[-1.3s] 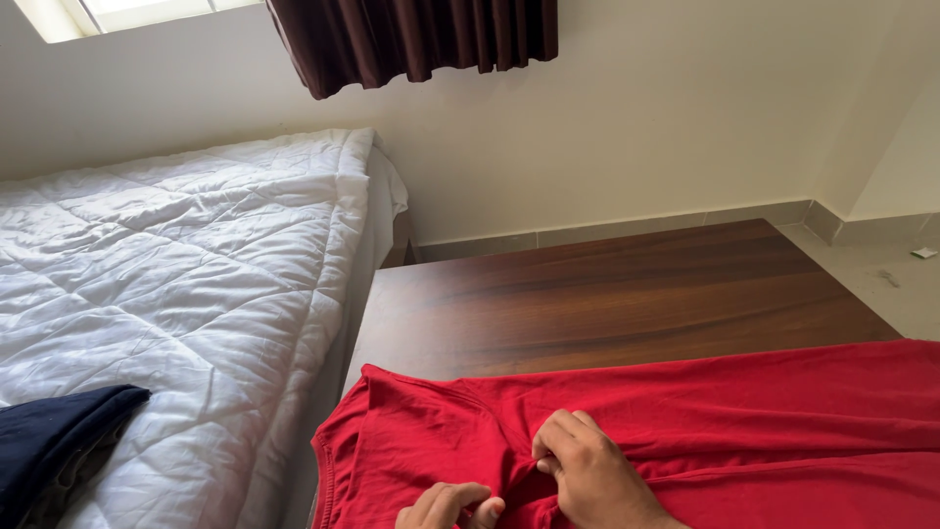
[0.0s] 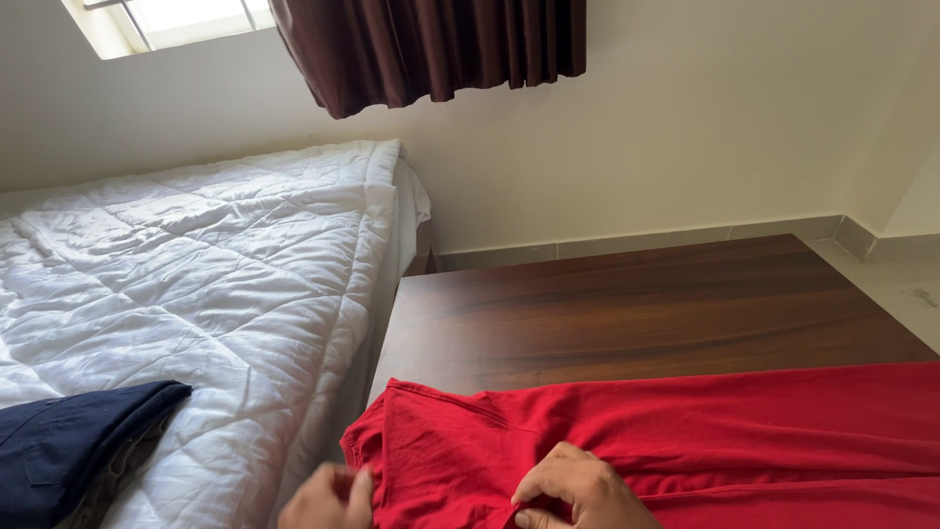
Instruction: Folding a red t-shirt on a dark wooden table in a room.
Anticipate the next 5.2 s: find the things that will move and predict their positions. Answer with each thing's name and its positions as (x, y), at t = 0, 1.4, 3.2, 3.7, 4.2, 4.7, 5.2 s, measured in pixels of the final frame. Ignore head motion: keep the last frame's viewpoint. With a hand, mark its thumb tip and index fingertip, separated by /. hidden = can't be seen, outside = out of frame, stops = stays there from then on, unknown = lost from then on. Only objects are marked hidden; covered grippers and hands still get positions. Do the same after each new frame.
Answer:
red t-shirt: (668, 458) (660, 456) (652, 453) (654, 448) (658, 446) (662, 448) (639, 444)
left hand: (366, 457)/(352, 466) (390, 438)/(349, 459) (486, 458)/(471, 448) unknown
right hand: (517, 517)/(521, 506) (519, 513)/(529, 509) (690, 452)/(678, 440) (783, 432)/(785, 430) (775, 424)/(787, 432) (760, 411)/(741, 377) (847, 413)/(840, 365)

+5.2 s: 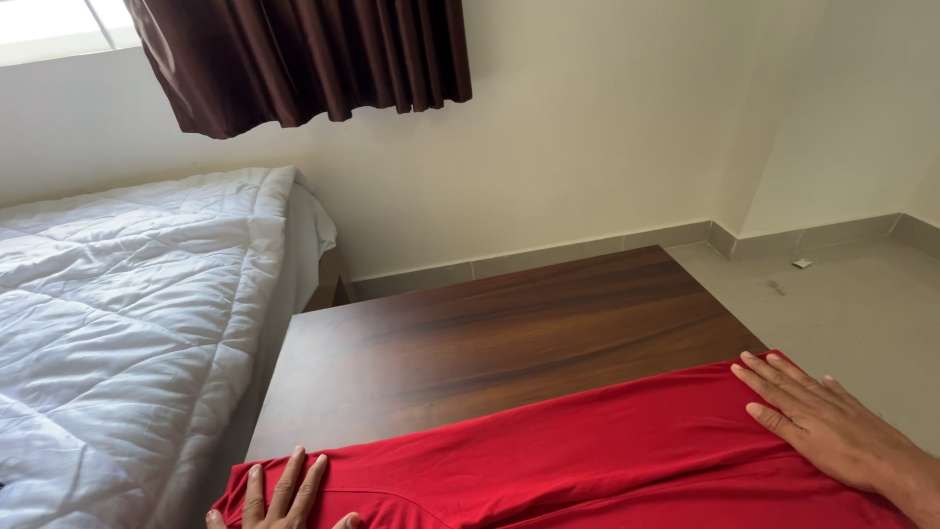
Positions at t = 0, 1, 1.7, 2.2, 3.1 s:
red t-shirt: (566, 470) (565, 453) (565, 453) (575, 453) (548, 465)
left hand: (361, 518)/(320, 458) (378, 452)/(373, 440) (475, 486)/(453, 420) (476, 488)/(452, 420) (350, 479)/(334, 424)
right hand: (750, 415)/(741, 368) (632, 402)/(619, 385) (598, 414)/(594, 360) (707, 384)/(706, 346) (531, 484)/(522, 423)

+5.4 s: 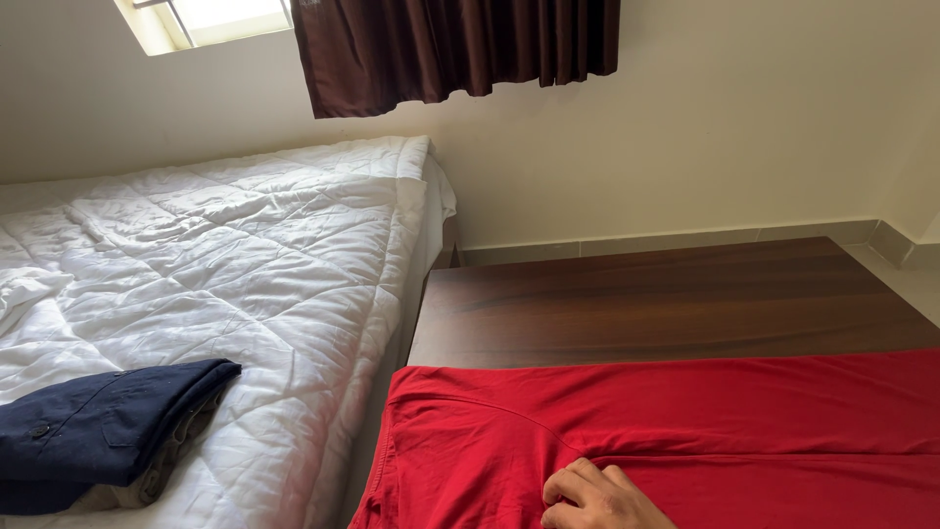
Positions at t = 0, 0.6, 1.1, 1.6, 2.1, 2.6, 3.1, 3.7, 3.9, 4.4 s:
red t-shirt: (683, 448) (687, 449) (680, 441) (665, 429) (652, 418) (649, 414) (650, 414) (647, 416) (652, 418) (658, 420)
right hand: outside/(552, 527) (560, 496)/(552, 488) (556, 509)/(534, 479) (534, 401)/(535, 405) (523, 375)/(534, 353) (538, 368)/(533, 362) (535, 375)/(528, 351) (507, 396)/(510, 369) (504, 407)/(511, 369) (514, 412)/(525, 361)

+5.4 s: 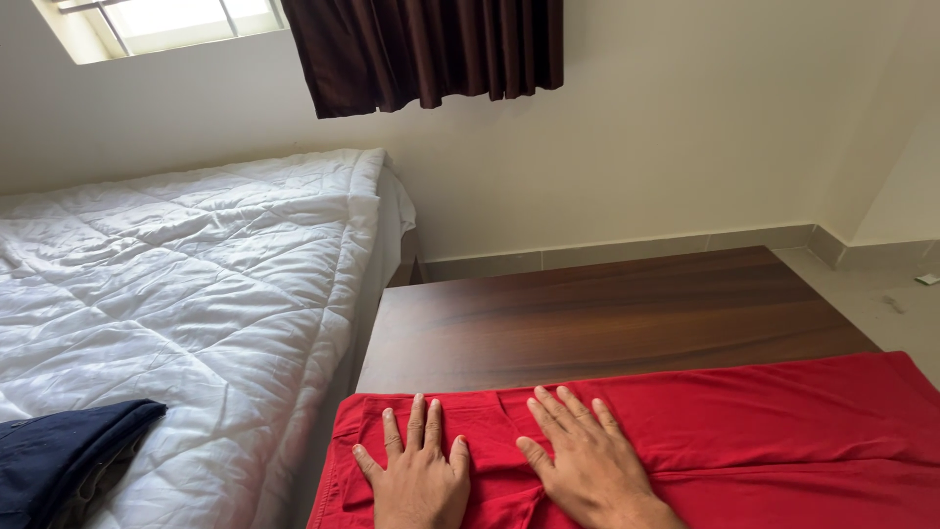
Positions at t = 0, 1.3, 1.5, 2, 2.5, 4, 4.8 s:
red t-shirt: (646, 456) (649, 466) (649, 460) (627, 427) (634, 422) (620, 424) (669, 429)
left hand: (459, 438)/(427, 398) (462, 437)/(437, 395) (463, 426)/(441, 384) (485, 362)/(472, 330) (502, 377)/(469, 343) (741, 487)/(743, 447) outside
right hand: (517, 427)/(531, 366) (710, 431)/(712, 392) (732, 431)/(735, 390) (752, 432)/(768, 396) (730, 438)/(732, 390) (888, 433)/(864, 399) (931, 402)/(936, 406)

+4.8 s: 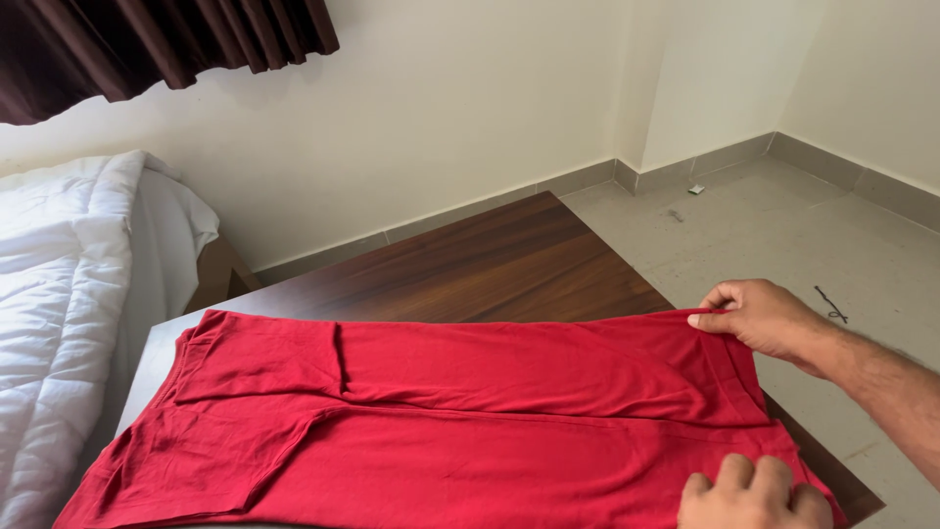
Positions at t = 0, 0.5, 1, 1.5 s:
red t-shirt: (477, 416) (408, 419) (382, 410) (372, 408)
left hand: (790, 505)/(775, 501) (640, 412)/(621, 409) (454, 451)/(442, 458) (432, 474)/(414, 466)
right hand: (695, 321)/(701, 322) (642, 273)/(634, 269) (488, 293)/(484, 293) (494, 364)/(493, 347)

